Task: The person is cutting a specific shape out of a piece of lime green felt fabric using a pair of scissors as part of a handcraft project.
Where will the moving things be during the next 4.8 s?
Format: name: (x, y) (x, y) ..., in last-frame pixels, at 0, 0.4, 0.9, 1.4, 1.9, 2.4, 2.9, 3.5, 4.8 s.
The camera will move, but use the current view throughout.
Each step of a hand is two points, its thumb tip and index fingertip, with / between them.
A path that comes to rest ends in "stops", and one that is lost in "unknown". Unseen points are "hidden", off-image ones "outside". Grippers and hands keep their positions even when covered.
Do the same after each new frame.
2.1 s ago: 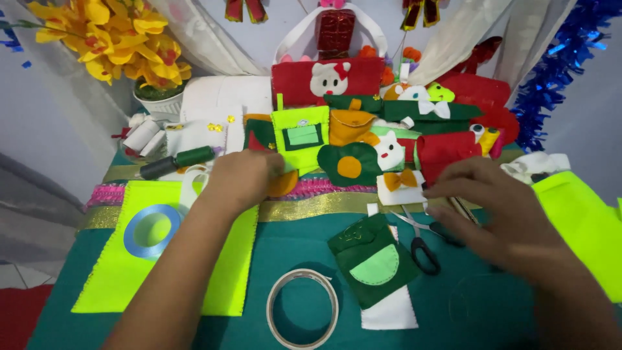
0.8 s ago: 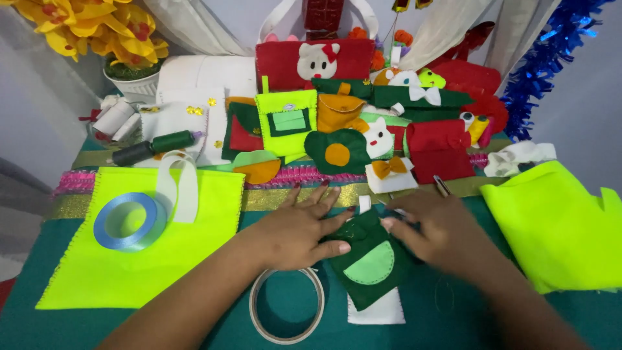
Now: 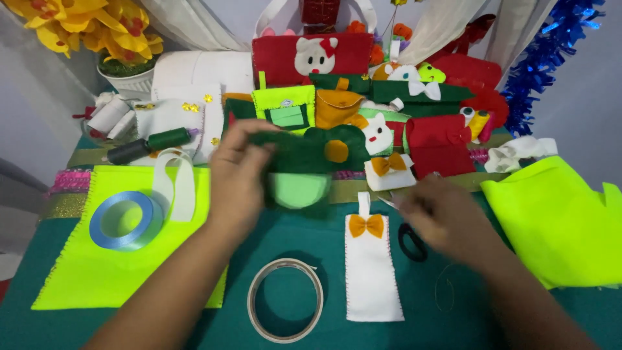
dark green felt pouch with mint semicircle: (294, 175) (201, 193) (232, 222) (261, 243) (255, 226) (367, 291) (347, 311) (158, 67) (171, 61)
long white felt pouch with orange bow: (371, 265) (376, 250) (319, 188) stops
left hand: (271, 152)/(277, 131) (204, 134)/(220, 117) (259, 172)/(277, 177) (299, 201)/(301, 183) (279, 171)/(289, 145) (373, 296)/(358, 245) (335, 307)/(351, 303) (124, 69)/(108, 36) (142, 83)/(136, 20)
right hand: (397, 206)/(400, 208) (391, 204)/(385, 196) (288, 161)/(282, 164) (333, 197)/(322, 184) (378, 211)/(364, 197) (368, 298)/(360, 289) (367, 301)/(364, 296) (382, 259)/(360, 269) (378, 259)/(358, 280)

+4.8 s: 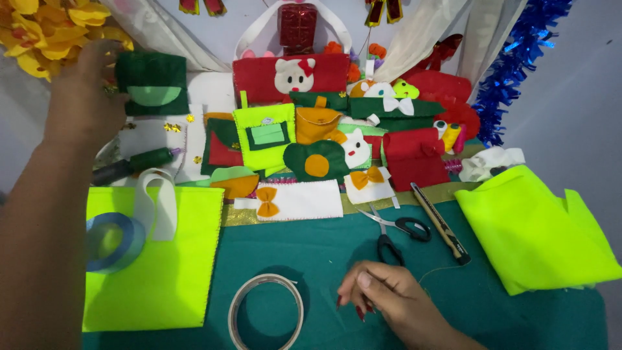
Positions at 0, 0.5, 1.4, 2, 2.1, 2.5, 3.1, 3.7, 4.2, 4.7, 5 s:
left hand: (123, 105)/(117, 46) (147, 110)/(158, 83) (274, 334)/(265, 267) (292, 336)/(236, 264) (288, 336)/(243, 264) (293, 333)/(250, 266) (298, 329)/(259, 266) stops
right hand: (357, 271)/(338, 293) (357, 271)/(338, 293) outside/(307, 336) (433, 321)/(426, 305) (408, 307)/(402, 290) (389, 298)/(386, 298) (385, 296)/(381, 295) (395, 320)/(390, 312) (332, 261)/(335, 262) (347, 279)/(348, 282) (345, 289)/(348, 297)

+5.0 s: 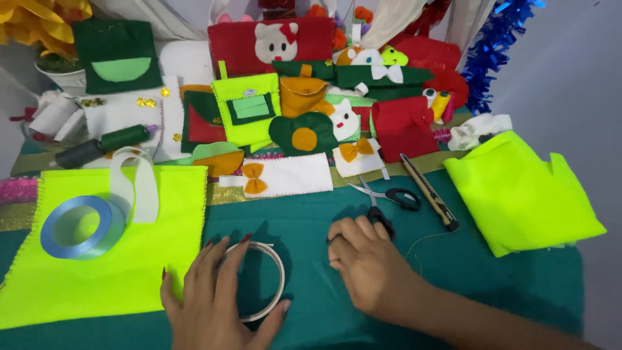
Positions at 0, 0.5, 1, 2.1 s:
small white felt strip: (385, 173) (385, 173) (385, 173) (406, 195)
left hand: (289, 301)/(246, 243) (287, 305)/(242, 244) (294, 315)/(248, 244) (293, 312)/(249, 245)
right hand: (335, 259)/(338, 266) (564, 210)/(570, 195) (407, 168)/(415, 176) (409, 203)/(409, 200)

